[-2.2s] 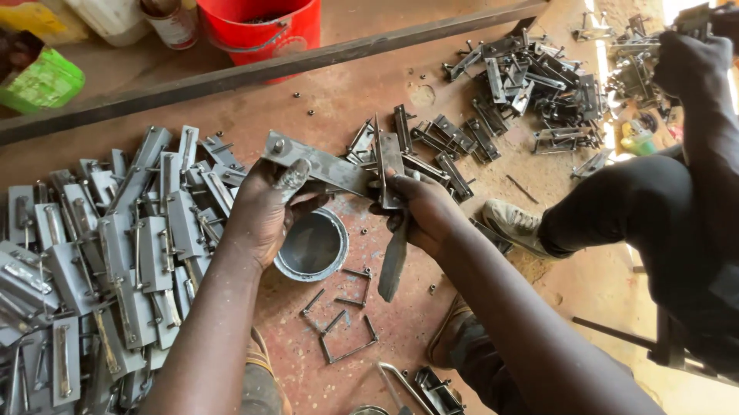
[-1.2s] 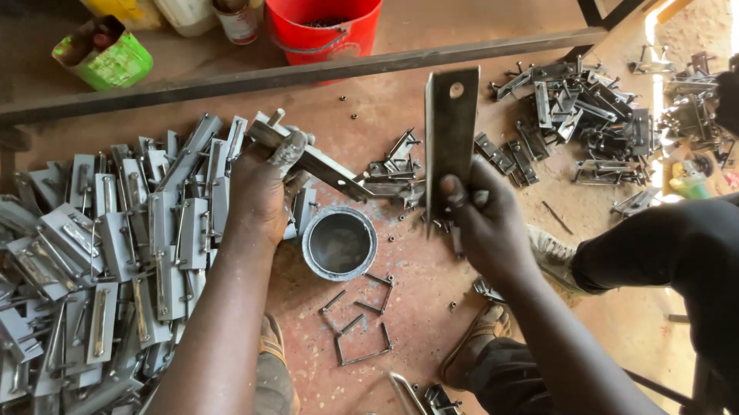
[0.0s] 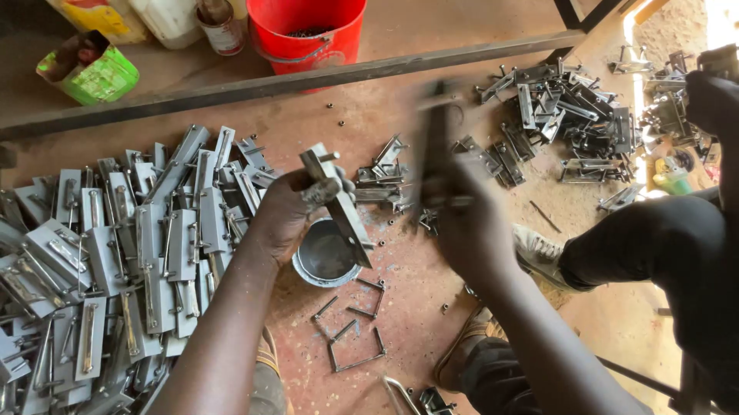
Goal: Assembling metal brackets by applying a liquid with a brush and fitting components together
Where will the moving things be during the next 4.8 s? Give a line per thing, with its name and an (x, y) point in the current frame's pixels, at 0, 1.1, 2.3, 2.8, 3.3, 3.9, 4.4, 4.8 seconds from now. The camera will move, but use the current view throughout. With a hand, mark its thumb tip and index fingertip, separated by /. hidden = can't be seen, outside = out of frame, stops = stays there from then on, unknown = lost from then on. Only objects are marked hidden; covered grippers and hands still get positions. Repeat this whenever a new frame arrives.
grey steel angle bracket: (337, 205) (364, 256) (327, 218) (283, 199) (272, 178) (272, 180) (305, 196) (341, 219)
dark steel angle bracket: (434, 150) (396, 177) (373, 197) (361, 204) (354, 212) (349, 228) (413, 267) (396, 296)
paint-coated flat brush: hidden (447, 252) hidden (405, 233) (397, 243) (463, 264) (502, 276) (417, 279)
square steel U-bolt: hidden hidden hidden hidden hidden (282, 149) (339, 190) (379, 216)
left hand: (344, 182)/(338, 177) (378, 238)/(383, 240) (307, 210)/(313, 212) (263, 170)/(269, 171) (249, 145)/(235, 144) (246, 153)/(236, 146) (287, 151)/(286, 146) (327, 174)/(336, 178)
right hand: (444, 186)/(438, 186) (401, 192)/(415, 205) (388, 221)/(397, 213) (372, 228)/(392, 230) (371, 246)/(380, 240) (376, 250)/(379, 240) (427, 264)/(429, 264) (366, 218)/(368, 227)

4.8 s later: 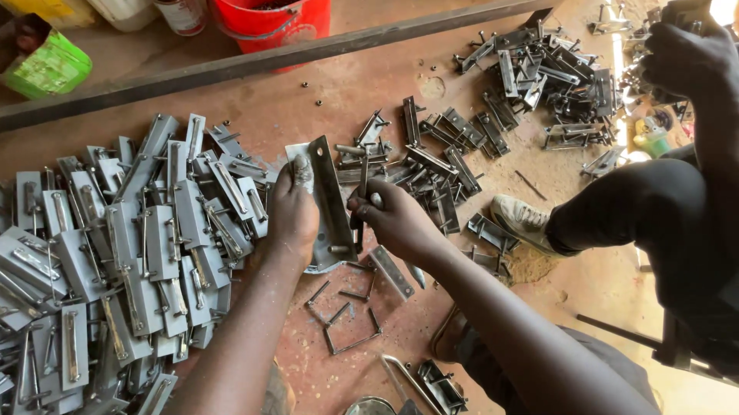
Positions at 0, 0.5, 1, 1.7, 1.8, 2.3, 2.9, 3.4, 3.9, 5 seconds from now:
grey steel angle bracket: (323, 202) (345, 191) (331, 198) (303, 187) (306, 191) (371, 202) (331, 155) (276, 142) (256, 136) (291, 140)
paint-coated flat brush: (406, 258) (396, 270) (404, 188) (418, 221) (419, 224) (426, 241) (410, 224) (325, 225) (319, 228) (338, 232)
square steel U-bolt: (363, 196) (364, 208) (382, 154) (377, 218) hidden hidden hidden hidden hidden hidden
left hand: (304, 155)/(315, 159) (337, 135)/(348, 147) (318, 172)/(329, 178) (287, 161)/(294, 167) (300, 167)/(307, 171) (359, 190)/(368, 198) (300, 169)/(311, 170) (241, 155)/(256, 153) (228, 144)/(239, 141) (252, 155)/(261, 153)
right hand: (349, 200)/(352, 209) (358, 204)/(352, 210) (368, 173)/(362, 173) (401, 233)/(408, 235) (373, 226)/(384, 228) (391, 181)/(386, 181) (388, 155)/(389, 188) (323, 222)/(320, 215) (315, 226)/(317, 221) (347, 224)/(347, 221)

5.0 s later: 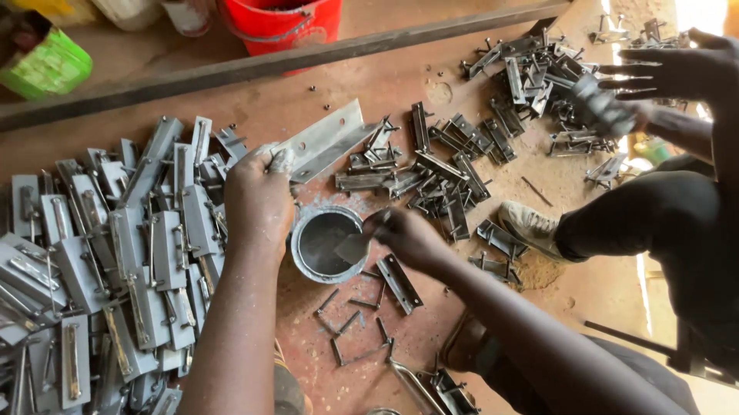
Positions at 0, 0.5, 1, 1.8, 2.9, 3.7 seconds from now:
grey steel angle bracket: (318, 144) (341, 164) (339, 169) (335, 161) (362, 169) (354, 169)
paint-coated flat brush: (361, 239) (408, 137) (385, 132) (409, 130) (403, 160) (406, 157)
left hand: (279, 159)/(285, 158) (281, 161)/(294, 165) (290, 151)/(302, 157) (283, 151)/(294, 154) (333, 173)/(343, 173) (328, 174)/(329, 173)
right hand: (371, 231)/(369, 228) (449, 111)/(447, 122) (414, 109)/(413, 113) (434, 103)/(434, 107) (418, 126)/(419, 140) (423, 122)/(420, 135)

